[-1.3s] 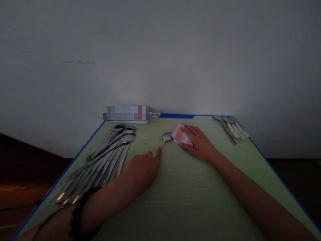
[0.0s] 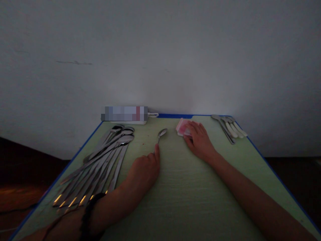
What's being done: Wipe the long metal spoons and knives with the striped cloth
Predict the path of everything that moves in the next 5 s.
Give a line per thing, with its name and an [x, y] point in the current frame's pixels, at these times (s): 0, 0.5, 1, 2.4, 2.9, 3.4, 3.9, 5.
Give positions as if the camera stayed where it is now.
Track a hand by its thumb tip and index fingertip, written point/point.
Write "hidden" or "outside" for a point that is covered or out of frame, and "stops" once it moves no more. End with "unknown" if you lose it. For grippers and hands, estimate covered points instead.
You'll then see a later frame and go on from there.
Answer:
metal spoon: [157, 145] [164, 147] [173, 151] [176, 151] [180, 152] [179, 152] [177, 152] [175, 153]
pink and white striped cloth: [185, 128] [188, 126] [188, 123] [180, 133] [185, 136] [183, 137] [190, 130] [181, 137]
left hand: [150, 162]/[160, 149] [158, 165]/[169, 152] [168, 170]/[177, 160] [173, 170]/[176, 169] [173, 171]/[178, 169] stops
right hand: [186, 137]/[185, 125] [187, 134]/[186, 129] [195, 128]/[193, 125] [181, 140]/[181, 125] [185, 140]/[185, 131] [184, 137]/[181, 135] [193, 127]/[188, 132] [184, 137]/[178, 134]

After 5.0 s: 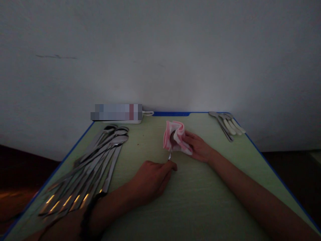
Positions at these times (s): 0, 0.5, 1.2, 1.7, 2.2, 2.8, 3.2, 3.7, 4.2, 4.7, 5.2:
pink and white striped cloth: [177, 137] [177, 140] [182, 140] [181, 142] stops
right hand: [180, 137]/[174, 134] [176, 141]/[175, 143] [188, 125]/[174, 133] [181, 133]/[179, 142] [178, 136]/[179, 142] [180, 139]/[179, 143] [183, 138]/[182, 144] [183, 137]/[178, 137] [180, 136]/[180, 142] [180, 137]/[176, 140] [180, 138]/[176, 137]

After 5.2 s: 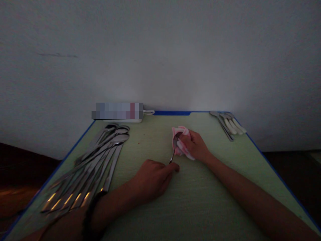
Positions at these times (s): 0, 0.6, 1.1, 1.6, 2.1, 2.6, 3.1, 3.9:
pink and white striped cloth: [182, 142] [182, 141] [182, 142] [182, 141] [181, 142] [187, 135] [179, 141] [180, 140]
right hand: [181, 136]/[177, 136] [177, 140]/[176, 134] [177, 141]/[175, 134] [177, 140]/[175, 135] [176, 142]/[175, 134] [195, 121]/[180, 132] [185, 136]/[175, 140] [178, 139]/[176, 144]

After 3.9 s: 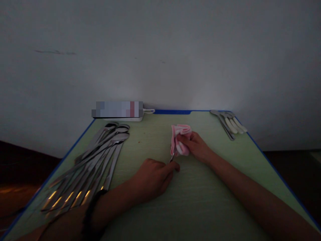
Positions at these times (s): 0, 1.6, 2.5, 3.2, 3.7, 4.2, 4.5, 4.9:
metal spoon: [174, 154] [174, 135] [179, 134] [178, 135] [179, 136] [180, 136] [183, 137] [180, 135]
pink and white striped cloth: [181, 139] [178, 124] [180, 123] [186, 122] [183, 121] [186, 121] [189, 120] [185, 122]
left hand: [171, 173]/[177, 170] [177, 136]/[180, 143] [179, 141]/[178, 150] [178, 144]/[181, 144] [178, 143]/[182, 144] [178, 142]/[183, 148] [179, 146]/[182, 158] [178, 143]/[181, 152]
right hand: [178, 138]/[176, 143] [180, 119]/[175, 122] [188, 116]/[180, 118] [199, 114]/[184, 114] [182, 118]/[180, 117] [189, 115]/[184, 117] [191, 114]/[187, 117] [187, 116]/[181, 120]

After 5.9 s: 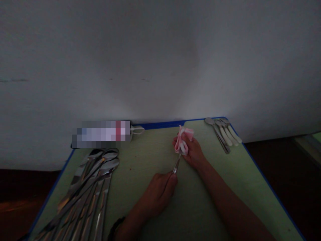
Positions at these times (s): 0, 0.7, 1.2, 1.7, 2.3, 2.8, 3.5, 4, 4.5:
metal spoon: [179, 160] [182, 159] [181, 159] [180, 155] [178, 154] [177, 152] [173, 146] [173, 142] [172, 139]
pink and white striped cloth: [183, 140] [187, 138] [187, 138] [185, 139] [182, 141] [180, 143] [176, 149] [175, 153] [175, 152]
left hand: [177, 176]/[174, 192] [177, 178]/[179, 193] [176, 176]/[176, 187] [173, 172]/[172, 182] [175, 173]/[177, 179] [172, 169]/[176, 174] [170, 166]/[171, 169] [171, 165]/[171, 170] [170, 164]/[174, 179]
right hand: [182, 134]/[178, 136] [188, 132]/[183, 133] [189, 132]/[184, 133] [187, 133]/[181, 135] [182, 136]/[177, 137] [179, 140]/[174, 142] [173, 150]/[172, 154] [171, 158]/[167, 157] [172, 149]/[168, 156]

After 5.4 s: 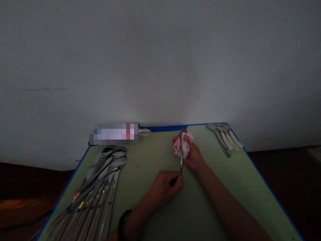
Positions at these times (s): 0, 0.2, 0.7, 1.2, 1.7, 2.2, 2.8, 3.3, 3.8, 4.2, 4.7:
metal spoon: [182, 160] [181, 160] [179, 156] [180, 158] [178, 159] [170, 149] [190, 158] [220, 139] [221, 133] stops
pink and white striped cloth: [183, 144] [184, 142] [184, 143] [186, 143] [185, 151] [193, 159] [195, 185] stops
left hand: [181, 178]/[175, 190] [183, 180]/[177, 190] [177, 167]/[181, 176] [178, 168]/[178, 179] [178, 165]/[178, 177] [169, 157]/[170, 167] [186, 173]/[184, 180] [185, 171]/[188, 164] [183, 169]/[187, 163] [184, 170]/[189, 166] [184, 171]/[189, 166]
right hand: [185, 137]/[179, 137] [184, 137]/[179, 136] [189, 135]/[181, 134] [188, 135]/[180, 141] [186, 139]/[178, 144] [190, 147]/[187, 142] [188, 162]/[184, 164] [217, 141]/[213, 143] [226, 132]/[223, 133] [222, 131]/[221, 133] [221, 130]/[221, 131]

